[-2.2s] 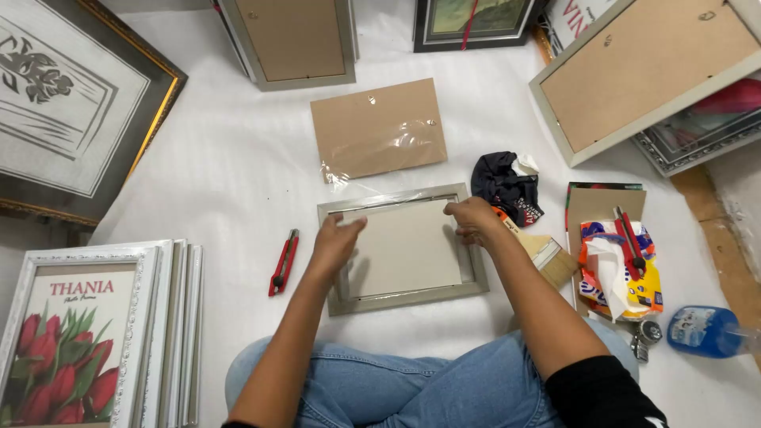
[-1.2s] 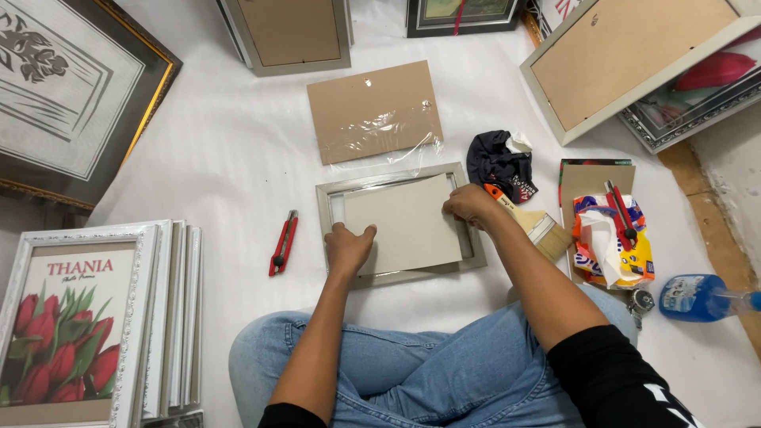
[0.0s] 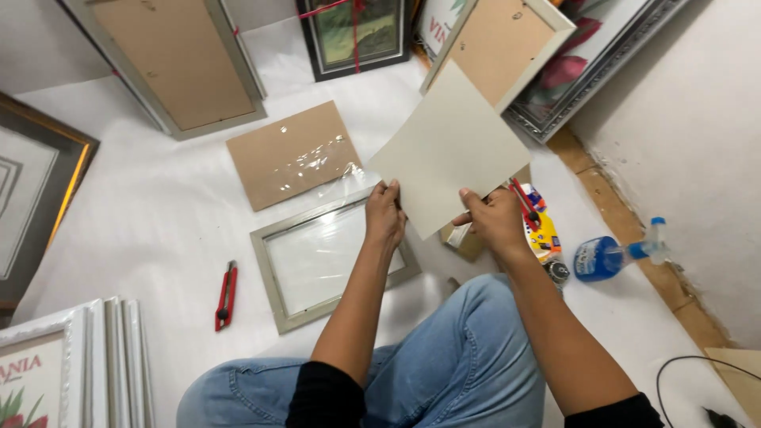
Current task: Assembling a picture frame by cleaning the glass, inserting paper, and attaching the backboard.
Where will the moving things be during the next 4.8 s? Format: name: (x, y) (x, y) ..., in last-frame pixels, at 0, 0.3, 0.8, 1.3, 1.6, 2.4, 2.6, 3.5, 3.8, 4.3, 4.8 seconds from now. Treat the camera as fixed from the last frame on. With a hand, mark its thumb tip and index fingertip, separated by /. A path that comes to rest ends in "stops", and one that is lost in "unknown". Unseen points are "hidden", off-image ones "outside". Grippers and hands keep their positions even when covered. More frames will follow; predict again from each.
gray paper sheet: (449, 149) (542, 126) (551, 109) (528, 109) stops
paintbrush with orange-tipped handle: (461, 238) (461, 238) (461, 238) (461, 238) (461, 238) (438, 222) (439, 217) (242, 220) (337, 225) (370, 200) (354, 211)
left hand: (393, 182)/(393, 179) (489, 145)/(476, 146) (532, 145)/(514, 140) (482, 158)/(480, 154) (347, 202)/(355, 195) (270, 248)/(262, 244) (266, 248)/(250, 243) (259, 254)/(256, 260) (266, 254)/(258, 258) (267, 252)/(256, 258) (311, 246)/(279, 222)
right hand: (466, 195)/(461, 201) (555, 168)/(543, 187) (563, 139)/(564, 152) (479, 152)/(488, 146) (342, 206)/(340, 202) (422, 205)/(433, 197) (438, 218)/(450, 209) (260, 219)/(264, 217) (345, 225)/(351, 222) (380, 191)/(387, 198) (358, 210)/(369, 212)

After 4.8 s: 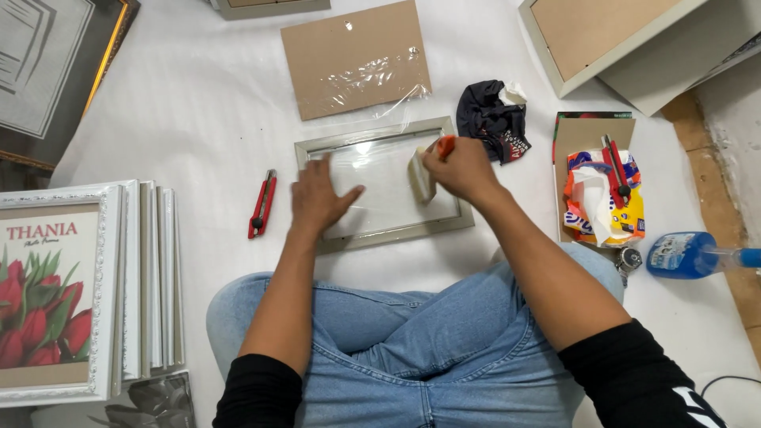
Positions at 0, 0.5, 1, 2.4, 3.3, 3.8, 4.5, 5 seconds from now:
paintbrush with orange-tipped handle: (428, 166) (427, 173) (417, 192) (446, 176) (447, 177) (447, 177) (450, 176) (464, 177)
left hand: (360, 191)/(328, 155) (412, 215)/(387, 165) (421, 217)/(410, 175) (441, 183)/(427, 168) (442, 184)/(429, 167) (441, 185)/(429, 167) (444, 184)/(430, 168) (462, 188)/(450, 168)
right hand: (425, 162)/(435, 166) (427, 170)/(426, 176) (405, 207)/(416, 200) (582, 291)/(603, 285) (585, 289)/(592, 272) (574, 282)/(591, 270) (570, 280)/(596, 270) (583, 195)/(598, 182)

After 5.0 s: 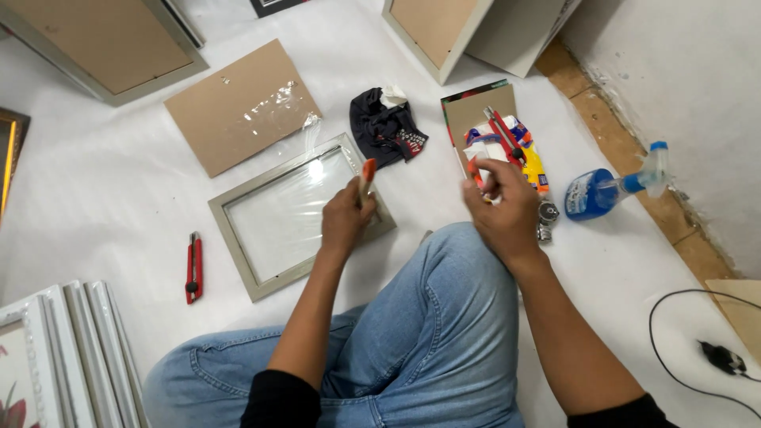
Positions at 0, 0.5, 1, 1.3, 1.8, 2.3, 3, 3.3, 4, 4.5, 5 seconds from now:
paintbrush with orange-tipped handle: (365, 188) (322, 200) (264, 218) (285, 180) (222, 243) (316, 148) (228, 244) (224, 223) (312, 157) (287, 187) (245, 231)
left hand: (374, 197)/(359, 180) (272, 236)/(255, 214) (201, 230)/(190, 229) (209, 232)/(200, 230) (202, 236)/(199, 231) (211, 235)/(203, 230) stops
right hand: (463, 180)/(475, 163) (323, 198)/(334, 197) (266, 210)/(267, 209) (287, 165)/(292, 166) (221, 231)/(230, 235) (315, 141)/(323, 142) (226, 238)/(237, 239) (222, 213)/(229, 218) (312, 148)/(318, 150) (284, 183)/(294, 185) (251, 229)/(249, 219)

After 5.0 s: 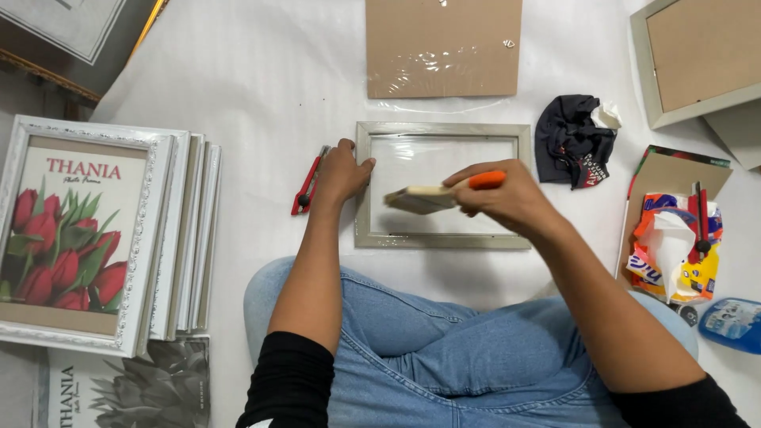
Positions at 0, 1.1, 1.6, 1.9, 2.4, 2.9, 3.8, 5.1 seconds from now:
paintbrush with orange-tipped handle: (442, 193) (501, 199) (523, 188) (549, 131) (518, 145) (411, 175) (464, 167) (395, 197)
left hand: (370, 161)/(350, 149) (381, 154)/(357, 130) (371, 147)/(356, 134) (372, 148)/(357, 136) (362, 147)/(359, 135) (357, 147)/(358, 135) (371, 148)/(359, 135) (367, 147)/(354, 134)
right hand: (455, 196)/(448, 181) (494, 194)/(502, 203) (526, 176)/(532, 197) (553, 122)/(554, 128) (509, 149)/(516, 150) (414, 191)/(409, 181) (456, 182)/(465, 177) (399, 198)/(397, 194)

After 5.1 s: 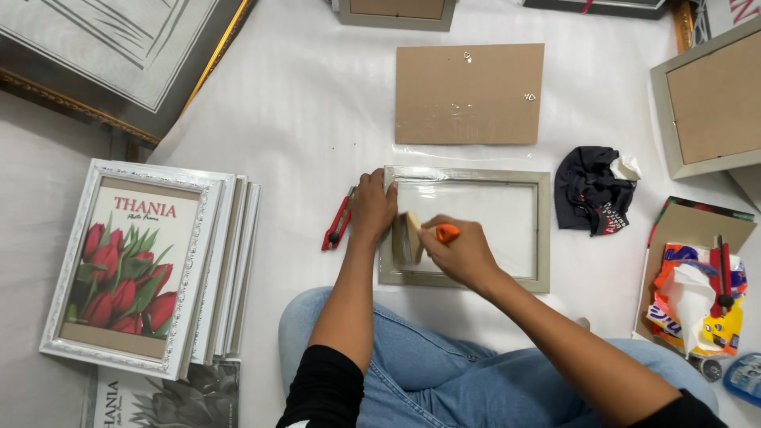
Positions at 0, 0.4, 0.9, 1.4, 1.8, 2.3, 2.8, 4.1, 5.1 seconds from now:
paintbrush with orange-tipped handle: (421, 235) (528, 243) (564, 231) (449, 219) (550, 202) (543, 196) (452, 194) (527, 209) (571, 240)
right hand: (425, 237)/(423, 232) (533, 246)/(532, 239) (560, 237)/(564, 226) (454, 226)/(453, 214) (553, 201)/(553, 197) (546, 194)/(544, 188) (457, 191)/(456, 186) (536, 208)/(536, 202) (571, 239)/(573, 234)

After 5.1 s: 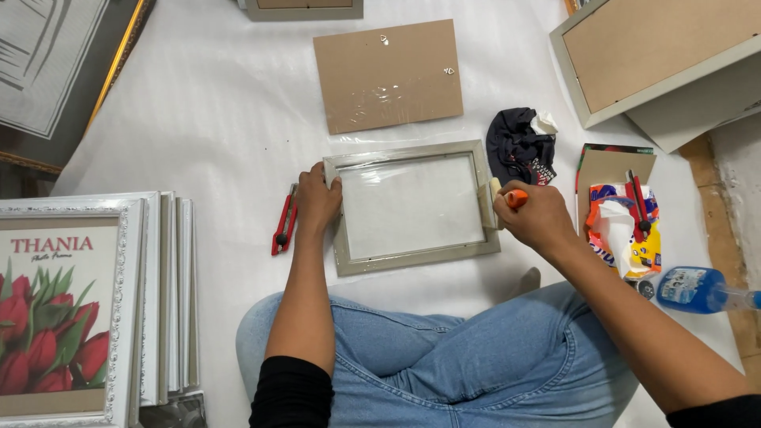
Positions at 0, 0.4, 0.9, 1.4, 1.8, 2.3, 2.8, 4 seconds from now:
paintbrush with orange-tipped handle: (499, 201) (495, 204) (373, 228) (352, 164) (406, 219) (496, 176) (460, 217) (547, 212)
right hand: (499, 200)/(501, 196) (494, 205)/(497, 202) (377, 223)/(377, 226) (360, 159)/(360, 161) (413, 215)/(412, 209) (497, 177)/(497, 169) (452, 227)/(456, 222) (531, 187)/(540, 186)

